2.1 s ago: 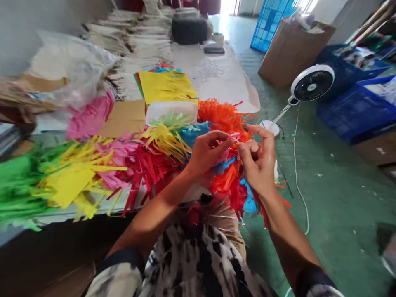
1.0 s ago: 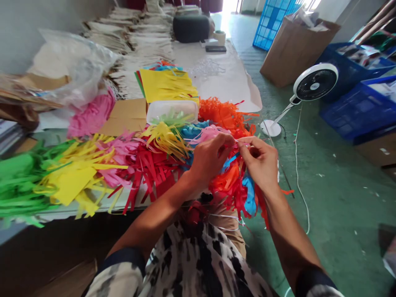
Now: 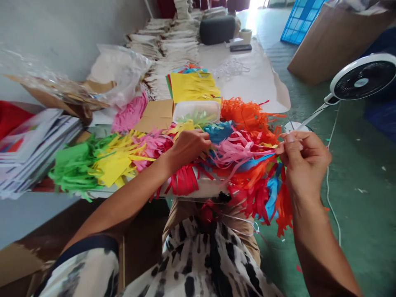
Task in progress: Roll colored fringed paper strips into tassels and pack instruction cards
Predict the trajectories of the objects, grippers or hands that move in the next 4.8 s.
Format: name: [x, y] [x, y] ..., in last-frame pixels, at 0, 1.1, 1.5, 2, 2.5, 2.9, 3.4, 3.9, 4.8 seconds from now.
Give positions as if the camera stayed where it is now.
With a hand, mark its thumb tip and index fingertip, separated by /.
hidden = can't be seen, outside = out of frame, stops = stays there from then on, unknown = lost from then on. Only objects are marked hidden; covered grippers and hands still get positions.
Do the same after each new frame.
multicolored paper tassel garland: [260, 177] [267, 187] [266, 187] [263, 187] stops
yellow paper tassel: [184, 130] [237, 164] [236, 166] [247, 147] [252, 147] [249, 149] [238, 160] [238, 162] [237, 164]
left hand: [204, 145]/[203, 149] [269, 150]/[253, 156] [260, 153]/[258, 144] [255, 143]/[254, 143] [260, 146]/[257, 147] [255, 140]/[253, 143] [258, 142]/[250, 142] [263, 145]/[250, 142] [263, 150]/[248, 142]
right hand: [285, 135]/[284, 138] [266, 140]/[262, 139] [262, 142]/[259, 142] [266, 138]/[261, 138] [260, 141]/[258, 141] [261, 140]/[258, 141] [261, 140]/[267, 133] [258, 144]/[267, 133] [254, 148]/[263, 134]

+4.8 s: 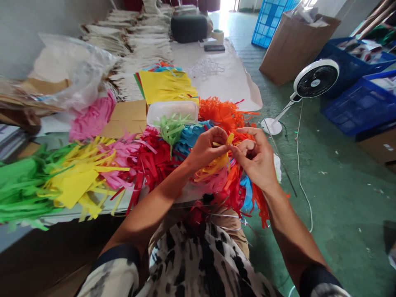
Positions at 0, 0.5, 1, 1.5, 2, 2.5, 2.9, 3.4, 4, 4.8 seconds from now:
yellow paper tassel: [214, 166] [214, 167] [214, 167] [216, 166] [220, 166] [220, 166] [212, 169] [211, 168] [209, 172] [210, 175]
light green paper tassel: [171, 128] [171, 128] [171, 128] [171, 128] [171, 128] [171, 128] [169, 125] [160, 125] [233, 139] [235, 138]
left hand: [239, 148]/[225, 142] [239, 149]/[225, 144] [237, 150]/[225, 144] [234, 150]/[224, 143] [233, 141]/[229, 143] [232, 145]/[230, 144] [168, 147]/[181, 145] [176, 122]/[179, 121] [236, 146]/[234, 149] [233, 144]/[232, 141]
right hand: [230, 147]/[237, 133] [231, 148]/[237, 134] [231, 149]/[237, 134] [230, 147]/[237, 133] [231, 147]/[237, 135] [237, 144]/[237, 146] [243, 143]/[242, 145] [239, 143]/[238, 143] stops

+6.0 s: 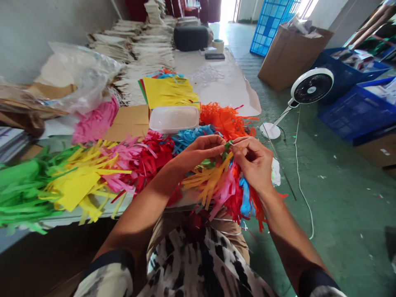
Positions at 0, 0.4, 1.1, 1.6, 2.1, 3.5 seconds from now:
yellow paper tassel: [209, 179] [210, 181] [210, 180] [211, 181] [210, 180] [209, 187]
light green paper tassel: [218, 157] [218, 159] [220, 157] [221, 158] [225, 157] [230, 159]
left hand: [231, 147]/[225, 152] [230, 145]/[224, 149] [232, 146]/[226, 147] [228, 143]/[223, 144] [234, 153]/[225, 149] [245, 165]/[226, 163]
right hand: [235, 148]/[234, 156] [235, 153]/[240, 162] [235, 155]/[239, 162] [236, 153]/[240, 161] [235, 155]/[239, 160] [237, 156]/[240, 153]

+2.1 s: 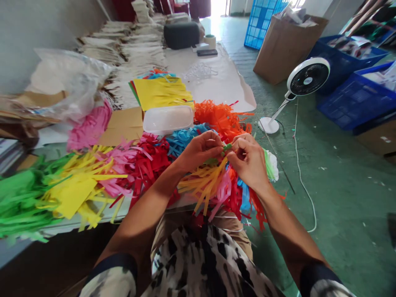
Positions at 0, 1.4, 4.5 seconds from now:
left hand: [227, 150]/[219, 147] [239, 162]/[220, 162] outside
right hand: [229, 152]/[233, 157] [228, 154]/[233, 151] [287, 213]/[279, 205]

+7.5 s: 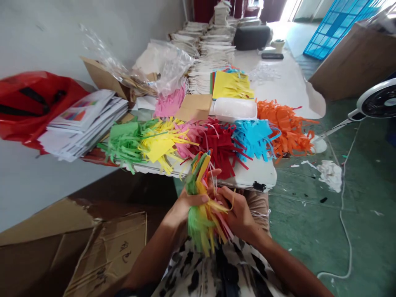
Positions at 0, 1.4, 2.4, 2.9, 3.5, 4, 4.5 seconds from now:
multicolored paper tassel garland: [205, 206] hidden [209, 172] [206, 187] [211, 187] [206, 176] hidden
right hand: [218, 198]/[220, 207] [235, 183]/[230, 172] [235, 192]/[236, 201] [229, 202]/[233, 207] [231, 190]/[231, 197] [225, 200]/[227, 206] [229, 201]/[230, 206]

